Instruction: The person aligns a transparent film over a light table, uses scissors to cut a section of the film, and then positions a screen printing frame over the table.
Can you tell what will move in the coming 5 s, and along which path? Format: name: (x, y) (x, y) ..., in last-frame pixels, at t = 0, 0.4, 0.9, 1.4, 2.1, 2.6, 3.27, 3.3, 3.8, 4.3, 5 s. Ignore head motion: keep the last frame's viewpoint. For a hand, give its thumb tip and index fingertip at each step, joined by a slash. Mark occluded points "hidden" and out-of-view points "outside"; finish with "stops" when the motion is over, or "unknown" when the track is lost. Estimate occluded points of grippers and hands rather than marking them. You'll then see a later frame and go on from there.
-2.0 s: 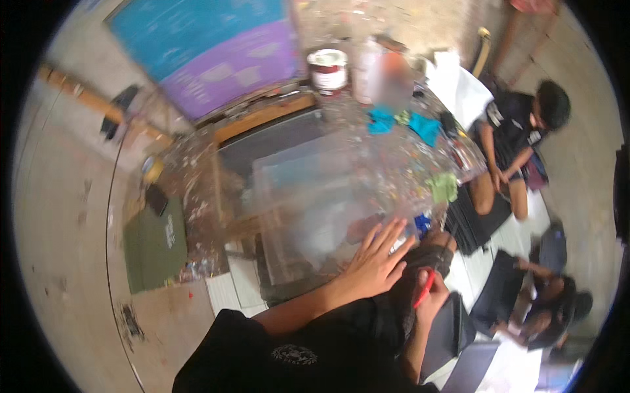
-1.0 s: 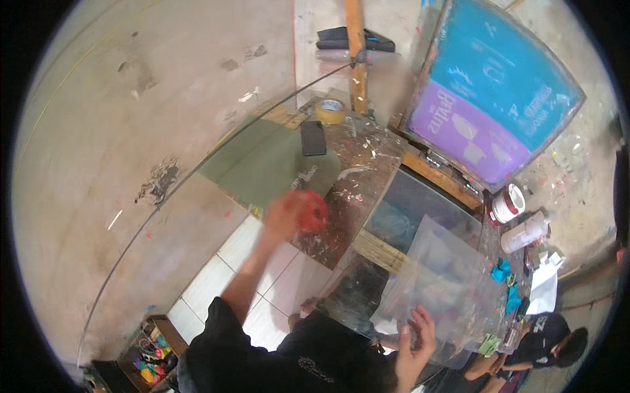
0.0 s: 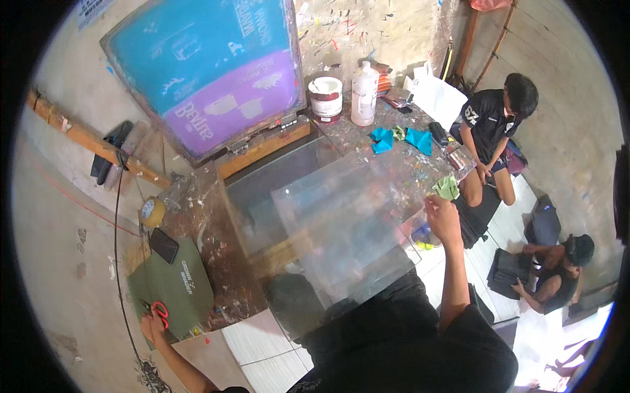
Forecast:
transparent film sheet: (340, 224) (331, 226) (327, 220) (304, 234) (304, 237) (310, 215) (318, 215) (319, 217) (338, 213) (343, 213) (342, 216)
transparent film sheet: (349, 244) (349, 244) (349, 244) (349, 244) (349, 244) (324, 228) (345, 226) (348, 227) (353, 220) stops
left hand: (152, 306)/(150, 316) (222, 272)/(216, 279) (280, 260)/(267, 264) (252, 304)/(253, 303) (260, 275)/(225, 262) (321, 287)/(308, 279) (315, 235)/(306, 214) (313, 236)/(303, 215) (339, 267)/(324, 251) (290, 211)/(278, 191) (169, 11)/(145, 7)
right hand: (428, 206)/(428, 201) (405, 202)/(403, 206) (379, 154)/(383, 134) (365, 217)/(370, 202) (323, 270)/(316, 247) (344, 220)/(352, 198) (383, 247)/(380, 211) (386, 243)/(382, 208) (388, 187)/(399, 171) (378, 195)/(394, 169) (373, 205)/(386, 176)

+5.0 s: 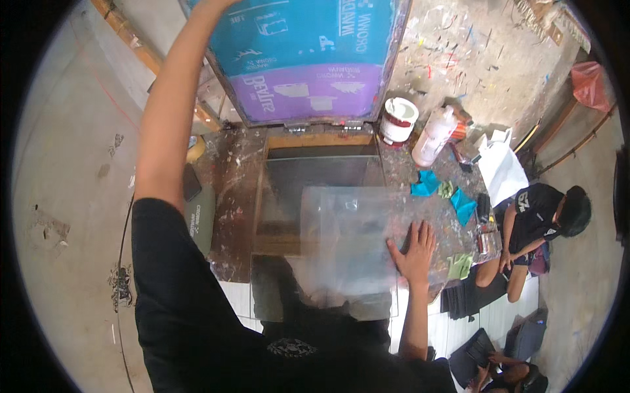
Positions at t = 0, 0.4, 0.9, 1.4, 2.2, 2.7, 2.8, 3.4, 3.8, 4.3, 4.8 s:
blue and purple screen printing frame: (300, 51) (317, 179) (309, 230) (313, 229) (313, 229) (314, 229) (314, 229) (314, 226) (308, 232) (307, 208) (311, 234)
transparent film sheet: (359, 238) (359, 248) hidden hidden hidden hidden hidden hidden hidden (357, 264) hidden
left hand: outside (230, 214)/(218, 173) (286, 322)/(282, 306) (291, 321)/(286, 306) (290, 321)/(282, 307) (289, 323)/(283, 308) (290, 323)/(282, 309) (262, 296)/(227, 268) (271, 304)/(241, 282) (231, 244)/(204, 208) (281, 318)/(259, 299)
right hand: (390, 244)/(418, 223) (396, 245)/(421, 223) (410, 241)/(416, 221) stops

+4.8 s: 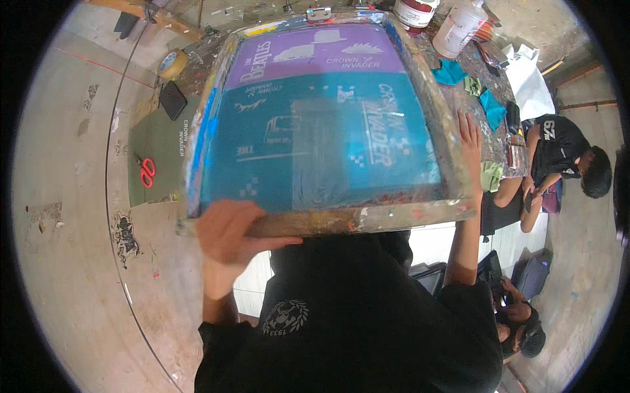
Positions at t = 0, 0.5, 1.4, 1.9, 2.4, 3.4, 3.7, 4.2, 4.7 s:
blue and purple screen printing frame: (320, 118) (322, 123) (322, 125) (321, 123) (321, 122) (329, 117) (330, 88) outside outside
left hand: (288, 236)/(258, 215) (309, 236)/(293, 219) (304, 237)/(289, 220) (297, 237)/(283, 220) (294, 238)/(280, 221) (278, 245)/(258, 223) (230, 189)/(180, 167) unknown
right hand: (449, 136)/(451, 117) (436, 145)/(449, 121) (431, 146)/(446, 124) (429, 147)/(445, 124) (428, 146)/(444, 123) (458, 130)/(470, 110) (447, 138)/(456, 120) (441, 139)/(453, 123) (439, 139)/(452, 123)

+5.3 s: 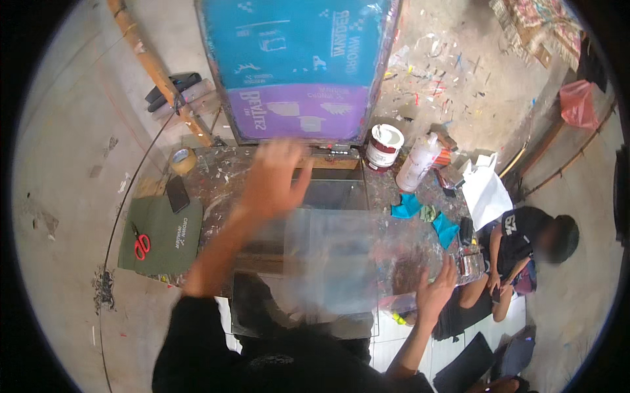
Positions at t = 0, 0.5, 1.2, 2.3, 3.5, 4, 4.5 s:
transparent film sheet: (340, 255) (336, 258) (313, 260) (177, 241) stops
transparent film sheet: (352, 267) (352, 267) (352, 267) (352, 267) (350, 255) stops
small olive green rag: (428, 213) (428, 213) (428, 213) (428, 208) (432, 192) stops
left hand: (307, 164)/(305, 149) (307, 265)/(308, 261) (318, 268)/(297, 255) (276, 244)/(271, 220) (422, 267)/(425, 243) stops
right hand: (424, 269)/(443, 258) (398, 270)/(411, 254) (328, 275)/(335, 263) (425, 209)/(432, 209) (428, 280)/(437, 272) (438, 277)/(442, 280) (443, 278)/(444, 283)

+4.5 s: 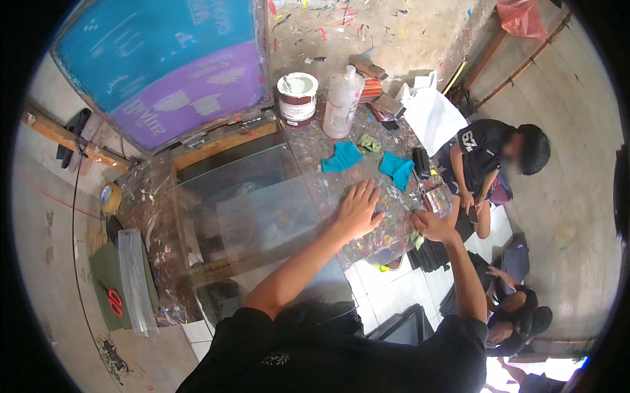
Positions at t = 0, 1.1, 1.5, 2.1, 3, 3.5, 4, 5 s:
transparent film sheet: (297, 228) (296, 232) (295, 225) (303, 219) (298, 228) (261, 240) (266, 231) (274, 226)
turquoise cloth scrap: (342, 157) (342, 157) (342, 157) (352, 153) (385, 151) stops
light green rag: (417, 237) (415, 239) (412, 236) hidden (384, 136) stops
left hand: (383, 214)/(377, 188) (398, 240)/(399, 216) (398, 236)/(399, 215) (345, 168)/(340, 150) (225, 270)/(241, 257) (210, 290)/(209, 279) (252, 278)/(253, 262) (269, 271)/(267, 252)
right hand: (412, 219)/(415, 223) (412, 231)/(414, 221) (413, 224)/(415, 211) (372, 141)/(376, 129) (352, 222)/(369, 201) (292, 231)/(301, 208) (267, 308)/(275, 271) (293, 287)/(298, 271)

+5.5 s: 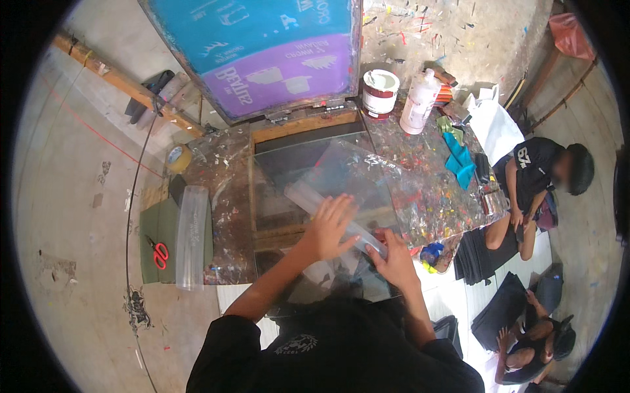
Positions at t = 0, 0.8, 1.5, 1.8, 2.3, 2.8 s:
left hand: (355, 236)/(354, 210) (366, 242)/(364, 218) (350, 236)/(357, 221) (343, 232)/(352, 219) (339, 229)/(346, 218) (338, 229)/(347, 216)
right hand: (370, 251)/(376, 236) (391, 246)/(382, 248) (395, 246)/(376, 249) (391, 249)/(371, 246) (390, 251)/(361, 250) (375, 258)/(360, 245)

